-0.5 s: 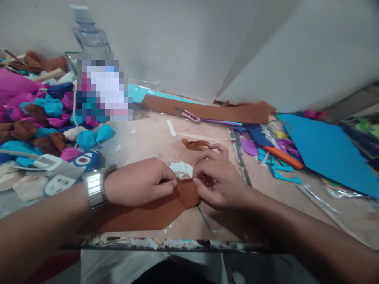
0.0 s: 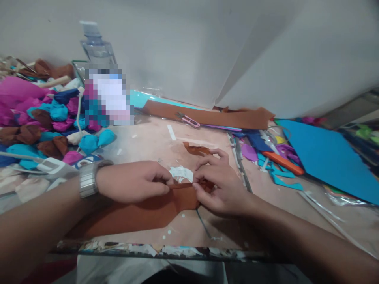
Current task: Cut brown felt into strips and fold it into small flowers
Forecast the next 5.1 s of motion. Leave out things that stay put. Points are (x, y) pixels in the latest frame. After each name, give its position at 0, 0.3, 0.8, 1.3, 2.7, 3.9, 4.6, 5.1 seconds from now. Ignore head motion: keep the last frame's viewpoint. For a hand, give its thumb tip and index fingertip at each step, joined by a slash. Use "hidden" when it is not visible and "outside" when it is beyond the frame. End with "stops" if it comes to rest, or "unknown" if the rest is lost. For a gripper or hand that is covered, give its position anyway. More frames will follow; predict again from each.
brown felt strip: (159, 212) (155, 222) (155, 223) (155, 222) (156, 216) (164, 206) (155, 217) (154, 221)
right hand: (196, 182)/(197, 187) (189, 188)/(188, 190) (189, 189)/(185, 193) (189, 188)/(185, 193) (186, 184)/(185, 187) (191, 186)/(188, 191) (193, 188)/(189, 192) (191, 191)/(191, 193)

